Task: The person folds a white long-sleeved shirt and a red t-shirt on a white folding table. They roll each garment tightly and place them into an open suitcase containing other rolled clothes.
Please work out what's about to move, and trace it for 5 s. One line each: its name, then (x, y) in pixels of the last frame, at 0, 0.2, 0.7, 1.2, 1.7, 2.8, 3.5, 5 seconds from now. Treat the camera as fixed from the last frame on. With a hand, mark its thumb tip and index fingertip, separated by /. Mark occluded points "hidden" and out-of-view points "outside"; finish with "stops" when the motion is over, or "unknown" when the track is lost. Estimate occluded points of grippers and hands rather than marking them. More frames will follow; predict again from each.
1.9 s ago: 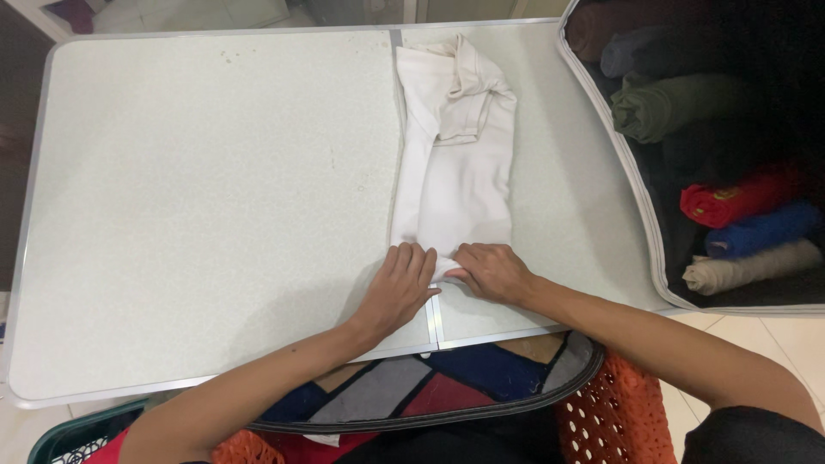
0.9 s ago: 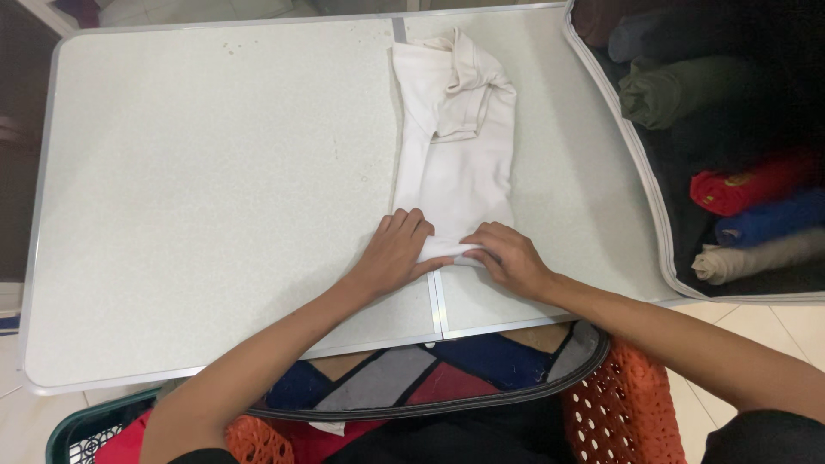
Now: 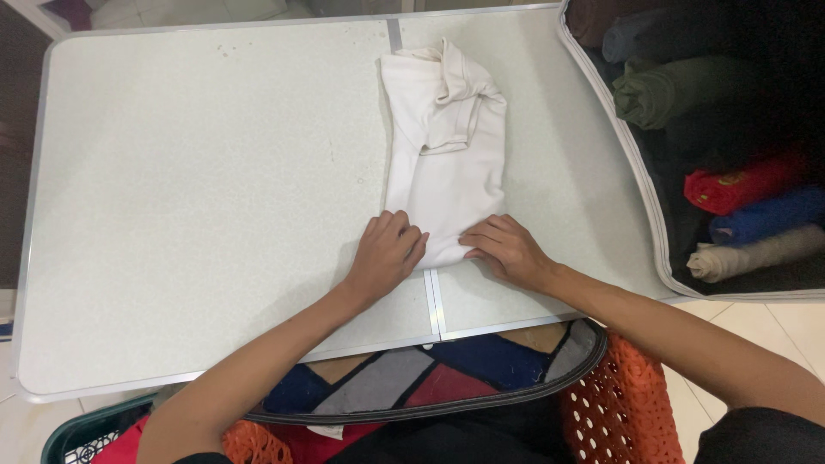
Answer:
white long-sleeved shirt: (445, 157) (444, 157) (438, 163) (436, 168) (437, 169) (428, 179) (422, 186) (424, 197)
left hand: (427, 242)/(416, 239) (436, 265)/(425, 230) (432, 255)/(420, 229) (425, 254)/(420, 232) (433, 262)/(431, 232) (430, 270)/(430, 233) (431, 250)/(417, 220) (421, 269)/(415, 239)
right hand: (468, 257)/(465, 244) (470, 244)/(467, 236) (460, 263)/(472, 238) (466, 245)/(469, 241) (465, 244)/(474, 233) (452, 264)/(453, 239) (456, 271)/(450, 237) (459, 254)/(453, 233)

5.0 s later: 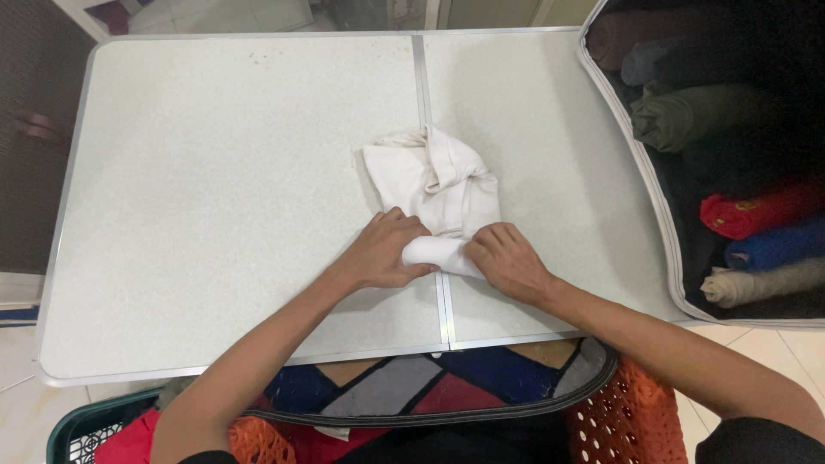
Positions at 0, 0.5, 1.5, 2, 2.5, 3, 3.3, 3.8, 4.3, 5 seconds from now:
white long-sleeved shirt: (438, 206) (437, 207) (429, 216) (424, 225) (435, 225) (434, 225) (432, 219) (436, 204) stops
left hand: (432, 276)/(428, 247) (436, 277)/(430, 239) (423, 233)/(399, 206) (381, 205)/(378, 182) (420, 259)/(412, 202) (419, 262)/(416, 215) (424, 256)/(413, 211) (423, 205)/(409, 196) (428, 229)/(415, 204) (429, 214)/(410, 202)
right hand: (471, 264)/(465, 243) (454, 279)/(464, 245) (461, 269)/(454, 245) (464, 256)/(454, 245) (453, 222)/(452, 229) (461, 219)/(472, 211) (439, 262)/(456, 206) (451, 227)/(455, 177) (453, 244)/(479, 158) (451, 235)/(454, 204)

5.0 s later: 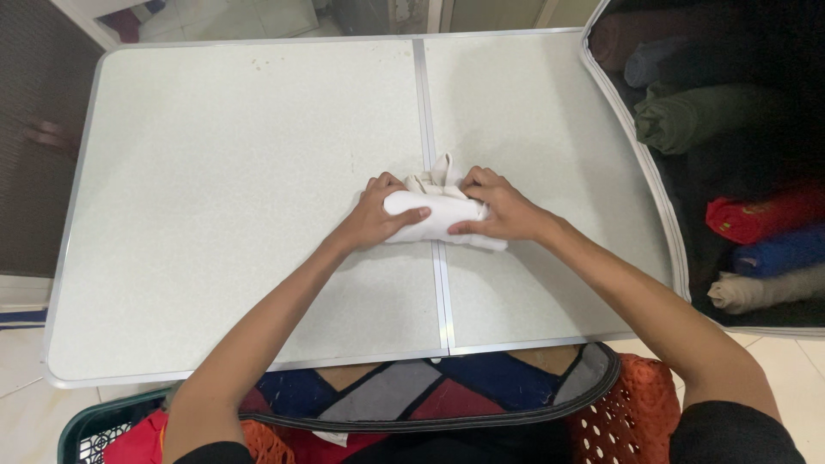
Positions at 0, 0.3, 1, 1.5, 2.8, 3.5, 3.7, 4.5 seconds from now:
white long-sleeved shirt: (440, 210) (445, 203) (460, 200) (461, 200) (476, 180) (602, 245) (702, 254) outside
left hand: (432, 215)/(414, 203) (428, 194)/(424, 162) (455, 234)/(452, 170) (458, 232)/(454, 161) (478, 223)/(438, 183) (588, 260)/(583, 216) (683, 277)/(681, 227) outside
right hand: (453, 236)/(457, 205) (454, 201)/(461, 196) (462, 195)/(470, 159) (463, 186)/(472, 152) (467, 164)/(469, 165) (640, 206)/(612, 202) (778, 230)/(721, 212) (761, 320)/outside

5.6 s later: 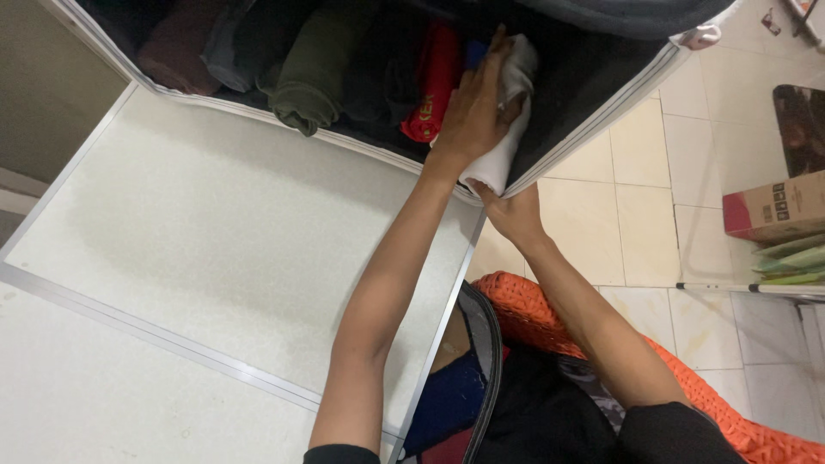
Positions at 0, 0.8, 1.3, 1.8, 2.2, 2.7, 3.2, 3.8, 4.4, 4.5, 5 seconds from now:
white long-sleeved shirt: (505, 122) (501, 146) (494, 130) (498, 125) (500, 122) (501, 116) (498, 113) (428, 135) stops
left hand: (526, 95)/(513, 50) (529, 93)/(528, 69) (477, 194)/(476, 112) (468, 174)/(478, 115) (502, 179)/(483, 107) (491, 132)/(479, 98) (507, 112)/(486, 83) (377, 178)/(371, 145) outside/(72, 442) outside outside
right hand: (470, 179)/(487, 153) (488, 187)/(499, 174) (484, 185)/(491, 169) (490, 184)/(505, 166) (509, 181)/(504, 174) (506, 175)/(500, 164) (502, 173)/(515, 150) (469, 205)/(505, 170) (148, 451)/(119, 420) outside outside

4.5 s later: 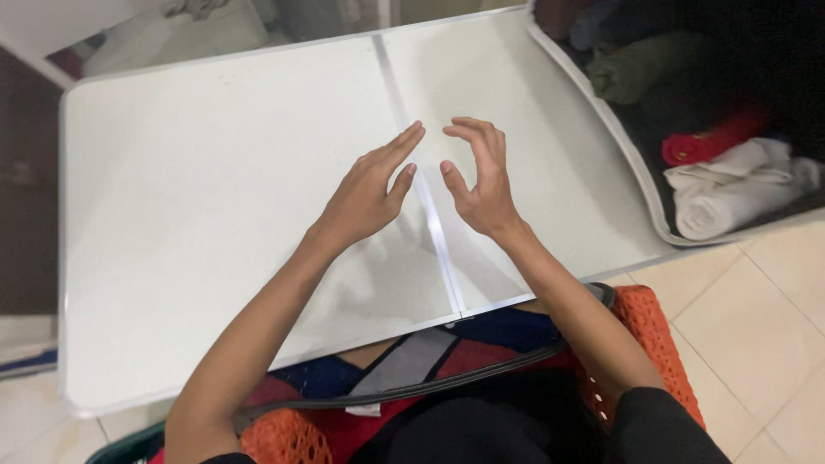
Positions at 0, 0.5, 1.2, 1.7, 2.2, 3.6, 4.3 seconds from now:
red Spiderman t-shirt: hidden outside outside outside outside (313, 196) (318, 163)
left hand: (413, 169)/(422, 128) (111, 411)/(69, 382) outside outside outside (310, 205)/(295, 184) (201, 155)/(194, 160)
right hand: (440, 164)/(446, 131) (154, 345)/(113, 333) outside (197, 458)/(189, 459) outside (392, 206)/(396, 193) (526, 107)/(539, 100)

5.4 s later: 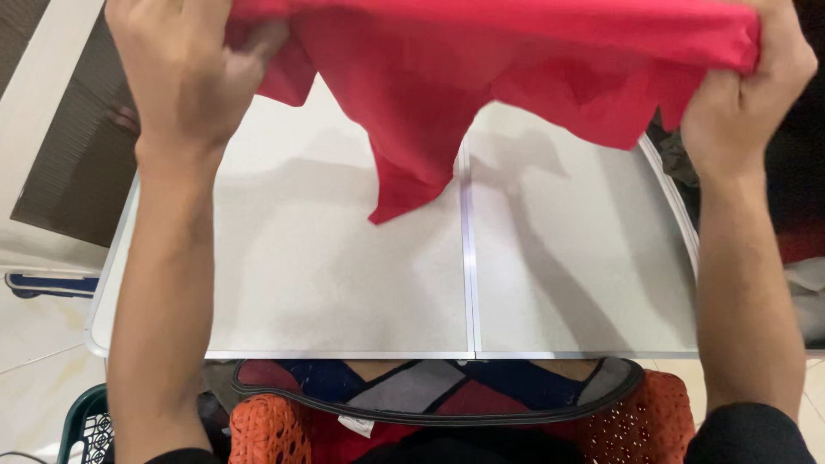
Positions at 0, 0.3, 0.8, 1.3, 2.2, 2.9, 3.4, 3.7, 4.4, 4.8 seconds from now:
red Spiderman t-shirt: (438, 71) (473, 198) (493, 213) (516, 204) (518, 193) (498, 205) (450, 251) (416, 244) (405, 194) (403, 196)
right hand: (709, 52)/(687, 36) (637, 259)/(606, 241) (502, 271)/(517, 227) (545, 241)/(546, 205) (492, 241)/(500, 195) (526, 232)/(495, 210) (473, 290)/(442, 285) (465, 269)/(453, 238) (490, 142)/(495, 108) (455, 177)/(471, 140)

